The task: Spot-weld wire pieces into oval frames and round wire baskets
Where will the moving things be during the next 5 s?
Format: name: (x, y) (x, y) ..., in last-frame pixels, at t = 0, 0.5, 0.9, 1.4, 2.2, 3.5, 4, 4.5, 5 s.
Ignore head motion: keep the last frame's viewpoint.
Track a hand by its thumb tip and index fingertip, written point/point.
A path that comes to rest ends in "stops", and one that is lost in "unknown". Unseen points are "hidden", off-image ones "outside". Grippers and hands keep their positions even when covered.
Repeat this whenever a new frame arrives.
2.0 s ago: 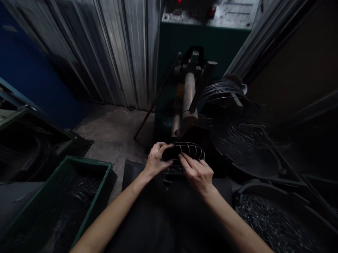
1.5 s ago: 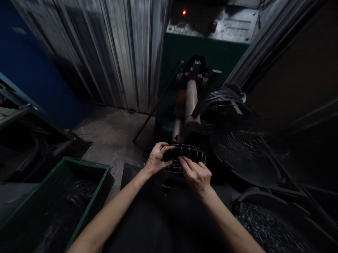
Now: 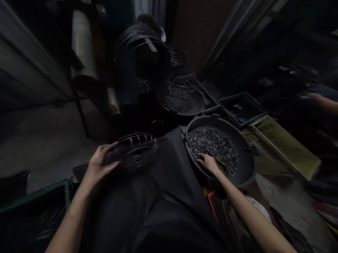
oval wire frame: (132, 151) (141, 155) (134, 147) (125, 139) (120, 129) (128, 149) (140, 152) (136, 145) (129, 141)
short wire piece: hidden (179, 158) (138, 143) (120, 132) (115, 122) hidden hidden hidden hidden
short wire piece: hidden hidden hidden hidden hidden hidden (192, 155) (164, 149) (128, 133)
left hand: (120, 160)/(118, 144) (126, 160)/(128, 144) (124, 153)/(128, 135) (114, 150)/(112, 131) (110, 139)/(107, 121) (115, 157)/(102, 145) (127, 160)/(126, 144) (125, 151)/(124, 138) (118, 149)/(116, 133)
right hand: (197, 156)/(199, 157) (180, 156)/(181, 155) (140, 146)/(137, 143) (131, 138)/(119, 140) (124, 129)/(118, 130) (194, 159)/(197, 160) (192, 152)/(192, 153) (166, 153)/(165, 148) (130, 142)/(125, 139)

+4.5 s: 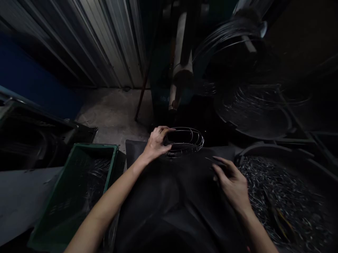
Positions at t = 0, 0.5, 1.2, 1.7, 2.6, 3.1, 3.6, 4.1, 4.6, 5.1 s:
oval wire frame: (182, 143) (180, 136) (176, 127) (174, 122) (174, 120) (181, 151) (183, 151) (183, 140) (180, 137) (177, 126)
short wire piece: (210, 160) (181, 128) (176, 118) (173, 114) hidden hidden hidden hidden hidden hidden
short wire piece: hidden hidden hidden hidden hidden hidden hidden (205, 153) (177, 129) (175, 118)
left hand: (170, 143)/(174, 131) (167, 139)/(171, 125) (165, 130)/(167, 116) (164, 126)/(166, 112) (162, 123)/(164, 108) (170, 149)/(174, 137) (170, 151)/(175, 136) (172, 142)/(175, 130) (168, 138)/(172, 125) (166, 129)/(167, 115)
right hand: (212, 164)/(210, 159) (181, 138)/(177, 133) (177, 127)/(174, 126) (176, 122)/(173, 120) (247, 173)/(247, 171) (238, 193)/(240, 194) (266, 189)/(264, 190) (207, 159)/(206, 155) (184, 138)/(174, 135) (181, 127)/(172, 126)

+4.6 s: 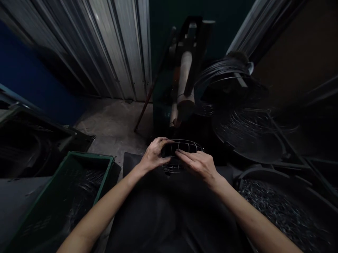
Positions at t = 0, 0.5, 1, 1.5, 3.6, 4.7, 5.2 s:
oval wire frame: (182, 155) (179, 145) (177, 138) (178, 144) hidden hidden hidden
round wire basket: hidden hidden hidden hidden (169, 137) (158, 144) (152, 146)
short wire piece: (178, 147) (177, 136) (176, 133) hidden hidden hidden hidden
left hand: (169, 156)/(174, 142) (168, 146)/(170, 133) (166, 139)/(168, 125) (162, 148)/(165, 135) (154, 140)/(144, 125) (153, 131)/(150, 130) (146, 127)/(149, 131)
right hand: (185, 157)/(175, 153) (183, 146)/(174, 144) (180, 140)/(172, 138) (241, 181)/(240, 170) (188, 143)/(193, 139) (196, 152)/(200, 152) (206, 132)/(205, 132)

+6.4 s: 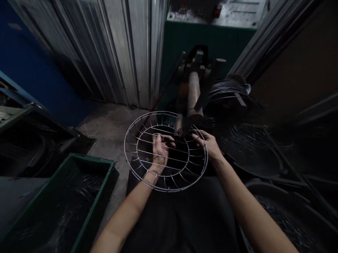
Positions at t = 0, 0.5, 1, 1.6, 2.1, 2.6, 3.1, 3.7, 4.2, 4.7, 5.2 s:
round wire basket: (166, 151) (166, 151) (167, 152) (167, 152) (163, 144) (161, 145) (164, 146) stops
left hand: (160, 134)/(164, 138) (161, 133)/(164, 137) (159, 135)/(164, 138) (159, 136)/(166, 138) (153, 132)/(163, 132) (154, 134)/(156, 135) (158, 135)/(156, 139) (158, 138)/(156, 142) (157, 137)/(154, 141) (165, 141)/(156, 142) (161, 133)/(169, 132)
right hand: (192, 135)/(191, 132) (190, 134)/(189, 134) (195, 141)/(194, 138) (197, 144)/(196, 142) (195, 142)/(194, 141) (196, 141)/(195, 139) (191, 136)/(192, 136) (196, 143)/(195, 141) (193, 139)/(194, 139) (195, 142)/(195, 141) (194, 140)/(194, 140)

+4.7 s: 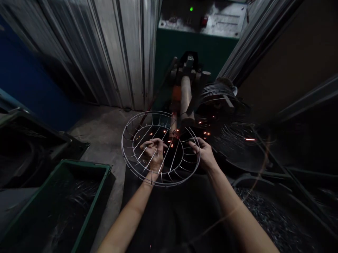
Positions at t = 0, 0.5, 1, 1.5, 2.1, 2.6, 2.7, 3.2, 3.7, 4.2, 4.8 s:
left hand: (160, 143)/(152, 144) (157, 135)/(164, 134) (155, 135)/(159, 136) (155, 136)/(158, 136) (152, 138)/(156, 138) (149, 133)/(152, 134) (149, 134)/(152, 134) (149, 136)/(153, 137) (147, 135)/(150, 135) (154, 136)/(157, 137) (150, 133)/(152, 137)
right hand: (189, 143)/(189, 141) (188, 140)/(189, 140) (183, 134)/(183, 134) (186, 139)/(186, 137) (188, 140)/(188, 139) (187, 137)/(186, 137) (186, 138)/(186, 137) (187, 141)/(188, 140) (184, 136)/(186, 137) (190, 144)/(191, 143) (185, 136)/(186, 136)

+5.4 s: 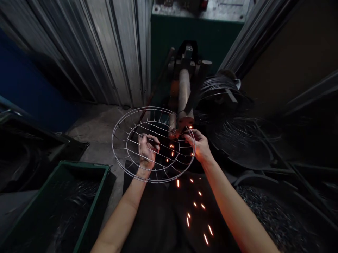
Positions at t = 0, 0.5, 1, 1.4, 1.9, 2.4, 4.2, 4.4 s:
round wire basket: (154, 145) (155, 145) (153, 143) (155, 137) (155, 136) (154, 137) (154, 145) (155, 145)

